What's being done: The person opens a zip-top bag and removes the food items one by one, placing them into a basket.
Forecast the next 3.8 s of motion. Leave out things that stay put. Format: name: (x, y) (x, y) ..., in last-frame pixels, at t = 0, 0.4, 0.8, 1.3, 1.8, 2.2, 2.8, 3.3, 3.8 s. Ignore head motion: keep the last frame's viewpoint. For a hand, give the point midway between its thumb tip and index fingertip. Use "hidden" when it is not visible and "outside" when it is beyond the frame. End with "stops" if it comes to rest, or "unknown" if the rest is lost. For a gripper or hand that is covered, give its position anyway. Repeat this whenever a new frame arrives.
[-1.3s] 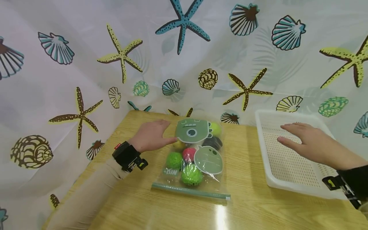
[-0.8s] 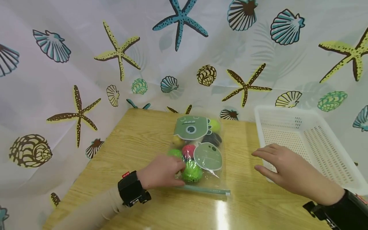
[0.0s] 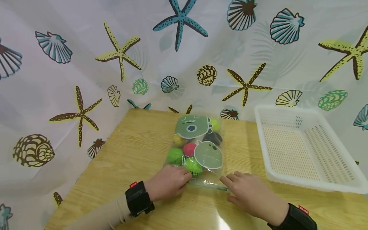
clear zip-top bag with green print: (197, 152) (197, 148) (199, 140) (200, 134) (199, 133) (194, 140) (195, 140) (194, 143) (196, 144)
green toy cabbage: (193, 166) (194, 158) (191, 143) (194, 128) (195, 134) hidden hidden hidden hidden
green toy cabbage: (175, 157) (176, 152) (178, 143) (180, 129) (178, 133) (168, 135) (170, 136) hidden hidden
yellow toy pumpkin: hidden hidden (209, 149) (205, 145) (207, 147) (204, 152) (204, 153) (204, 157) (209, 153)
left hand: (188, 180) (187, 168) (181, 145) (184, 110) (190, 100) (215, 117) (224, 116) (225, 120) (214, 120)
right hand: (224, 186) (224, 179) (225, 160) (230, 127) (227, 113) (224, 117) (228, 121) (225, 124) (230, 124)

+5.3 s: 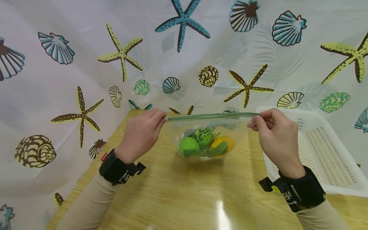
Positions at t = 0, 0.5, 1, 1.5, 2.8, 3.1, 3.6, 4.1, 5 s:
clear zip-top bag with green print: (208, 135) (210, 141) (211, 146) (212, 147) (211, 130) (209, 133) (210, 134) (209, 134) (211, 139)
green toy cabbage: (202, 138) (207, 142) (210, 146) (210, 147) (208, 135) (208, 140) (209, 142) (211, 140) (214, 143)
green toy cabbage: (189, 147) (196, 156) (198, 161) (199, 162) (190, 142) (189, 144) (191, 147) (190, 143) (196, 148)
yellow toy pumpkin: (223, 146) (226, 146) (227, 150) (227, 151) (222, 146) (225, 156) (226, 156) (226, 156) (231, 157)
left hand: (168, 120) (181, 137) (187, 146) (197, 143) (185, 110) (183, 103) (187, 125) (195, 141) (201, 148)
right hand: (253, 118) (254, 121) (254, 125) (254, 127) (232, 140) (226, 130) (222, 126) (222, 124) (222, 133)

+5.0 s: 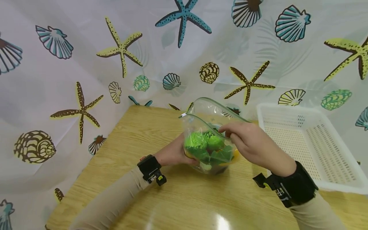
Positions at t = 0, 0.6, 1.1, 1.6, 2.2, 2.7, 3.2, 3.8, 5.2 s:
green toy cabbage: (214, 141) (214, 134) (208, 135) (214, 136) (216, 133) (217, 130) (218, 129) (219, 128) (287, 125)
green toy cabbage: (196, 145) (197, 142) (197, 141) (200, 141) (203, 142) (204, 142) stops
yellow toy pumpkin: (232, 155) hidden hidden (222, 148) (224, 151) (227, 154) stops
right hand: (223, 131) (204, 151) (207, 135) (211, 144) (211, 135) (213, 131) (216, 129) (217, 127) (282, 125)

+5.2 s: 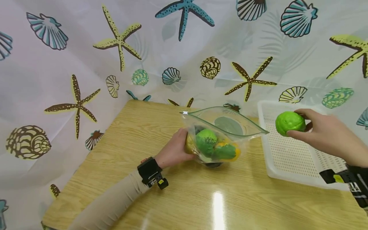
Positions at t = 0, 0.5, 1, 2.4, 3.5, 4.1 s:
green toy cabbage: (290, 124) (295, 148) (286, 157) stops
green toy cabbage: (206, 141) (207, 140) (208, 140) (209, 144) (224, 135) hidden
right hand: (284, 123) (288, 146) (279, 135) (207, 135) (217, 133) (265, 118)

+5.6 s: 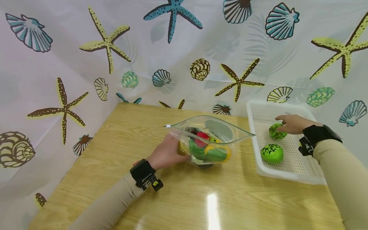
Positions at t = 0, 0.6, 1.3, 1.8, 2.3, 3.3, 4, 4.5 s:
yellow toy pumpkin: (219, 153) (218, 152) (218, 153) (219, 153) (217, 152) (213, 143) (247, 117) (279, 120)
right hand: (271, 124) (254, 122) (219, 136) (216, 142) (218, 143) (218, 138) (246, 112) (280, 114)

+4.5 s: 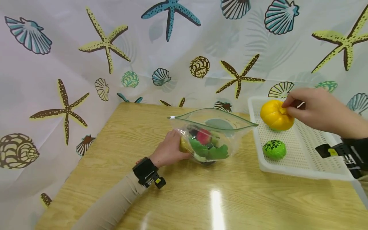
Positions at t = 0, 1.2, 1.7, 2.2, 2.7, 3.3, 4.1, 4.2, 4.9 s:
yellow toy pumpkin: (277, 116) (291, 146) (291, 146) (291, 146) (291, 146) (291, 146) (291, 146) (291, 146) hidden
dark purple toy eggplant: (194, 132) (193, 133) (192, 133) (194, 132) (194, 130) (195, 132) (198, 132) (198, 131) (214, 127)
right hand: (280, 110) (286, 130) (239, 122) (213, 128) (200, 133) (194, 131) (203, 130) (205, 128) (231, 116)

